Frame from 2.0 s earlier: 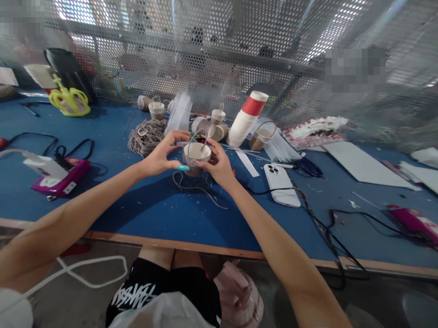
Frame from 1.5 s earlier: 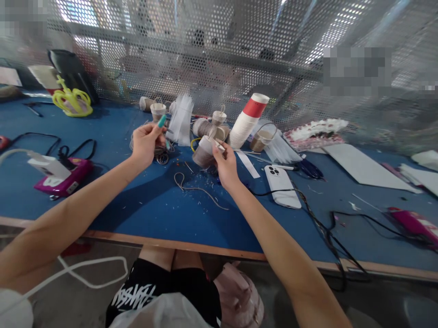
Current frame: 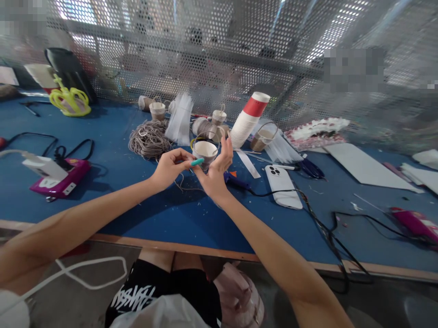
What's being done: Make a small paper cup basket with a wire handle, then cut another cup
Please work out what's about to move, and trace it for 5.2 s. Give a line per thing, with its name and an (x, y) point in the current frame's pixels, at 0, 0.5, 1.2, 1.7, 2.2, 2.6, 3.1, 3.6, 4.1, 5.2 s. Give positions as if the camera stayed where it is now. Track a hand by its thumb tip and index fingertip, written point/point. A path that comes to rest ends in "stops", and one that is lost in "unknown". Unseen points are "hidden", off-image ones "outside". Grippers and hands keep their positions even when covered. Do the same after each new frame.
left hand: (199, 161)/(192, 160) (191, 150)/(184, 162) (176, 140)/(177, 146) (181, 148)/(176, 158) (180, 149)/(186, 141) (180, 148)/(171, 161) (196, 154)/(190, 162) (187, 151)/(186, 162) (173, 138)/(166, 152) (194, 164)/(192, 164)
right hand: (192, 159)/(220, 133) (189, 159)/(215, 133) (199, 159)/(214, 134) (229, 146)/(232, 157) (211, 151)/(221, 176) (209, 152)/(230, 187) (188, 164)/(206, 198) (189, 163)/(200, 194) (197, 158)/(217, 192) (193, 159)/(186, 181)

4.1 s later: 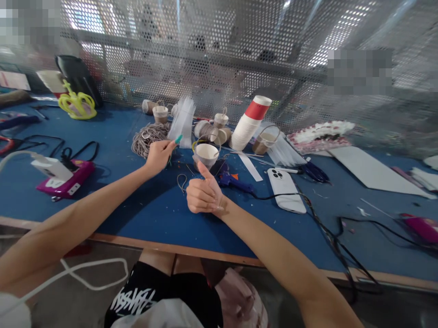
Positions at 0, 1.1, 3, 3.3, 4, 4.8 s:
left hand: (175, 141)/(168, 155) (195, 166)/(194, 166) (185, 156)/(180, 147) (184, 156)/(181, 149) (207, 172)/(195, 137) (201, 162)/(197, 139)
right hand: (198, 161)/(217, 194) (194, 161)/(187, 183) (251, 127)/(245, 129) (244, 125)/(238, 127) (217, 144)/(235, 152) (215, 144)/(216, 152)

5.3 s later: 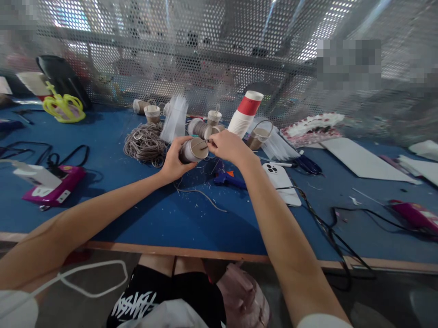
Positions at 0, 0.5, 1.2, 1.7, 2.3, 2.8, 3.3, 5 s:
twine-wrapped paper cup basket with handle: (194, 150) (195, 151) (196, 151) (193, 147) (186, 144) (186, 150) (188, 160) (189, 162)
left hand: (195, 161)/(192, 139) (196, 160)/(194, 139) (195, 160)/(195, 141) (196, 160)/(185, 135) (195, 157)/(176, 137) (194, 164)/(177, 135) (187, 151)/(181, 147) (183, 143)/(183, 145)
right hand: (210, 144)/(210, 147) (210, 144)/(210, 147) (208, 143)/(210, 146) (214, 145)/(212, 140) (196, 147)/(189, 137) (187, 144)/(188, 149) (190, 151)/(189, 153) (195, 152)/(190, 145)

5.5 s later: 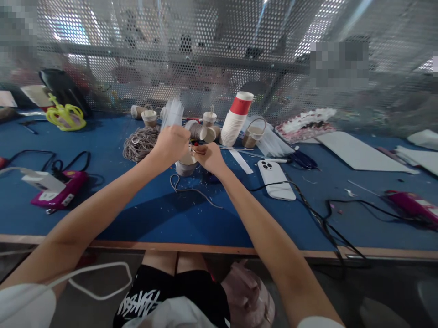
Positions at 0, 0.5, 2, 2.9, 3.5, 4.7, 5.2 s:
left hand: (184, 140)/(183, 143) (183, 142)/(182, 143) (188, 140)/(191, 149) (184, 168)/(179, 138) (190, 174)/(184, 150) (190, 173)/(185, 152) (180, 174)/(185, 154)

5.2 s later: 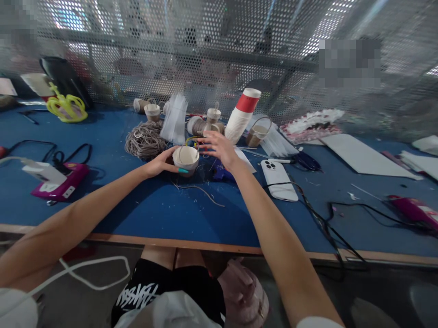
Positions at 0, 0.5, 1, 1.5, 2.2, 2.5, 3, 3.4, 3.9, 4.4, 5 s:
twine-wrapped paper cup basket with handle: (185, 160) (182, 156) (182, 152) stops
left hand: (182, 170)/(188, 150) (172, 161)/(178, 139) (167, 142)/(161, 120) (185, 160)/(184, 137) (185, 160)/(191, 150) (178, 146)/(177, 149) (176, 136)/(178, 143) (169, 134)/(187, 142) (172, 138)/(189, 142) (174, 144)/(194, 141) (180, 152)/(158, 125)
right hand: (206, 135)/(201, 133) (202, 139)/(200, 131) (191, 139)/(194, 151) (191, 155)/(189, 162) (210, 143)/(206, 143) (205, 146)/(203, 147) (205, 142)/(202, 153) (184, 153)/(193, 161) (192, 142)/(199, 154) (200, 132)/(204, 148) (224, 127)/(224, 136)

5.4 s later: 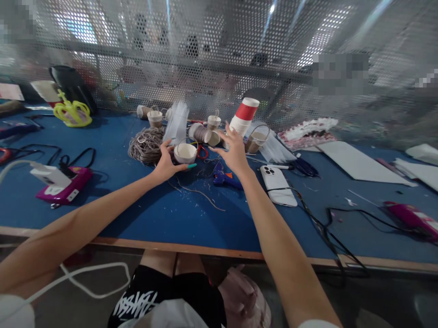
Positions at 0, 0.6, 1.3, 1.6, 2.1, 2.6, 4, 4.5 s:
twine-wrapped paper cup basket with handle: (185, 157) (190, 162) (189, 156) (187, 155) (182, 160) (181, 163) (179, 169) (181, 170)
left hand: (190, 167)/(172, 141) (190, 172)/(182, 148) (183, 168)/(188, 138) (178, 148)/(179, 136) (175, 147)/(179, 142) (175, 148)/(179, 141) (176, 153)/(183, 149) (177, 151)/(179, 147)
right hand: (213, 143)/(215, 137) (209, 141)/(217, 118) (183, 175)/(193, 133) (180, 170)/(186, 140) (175, 175)/(184, 151) (172, 181)/(181, 155) (179, 161)/(180, 154) (176, 157)/(170, 142)

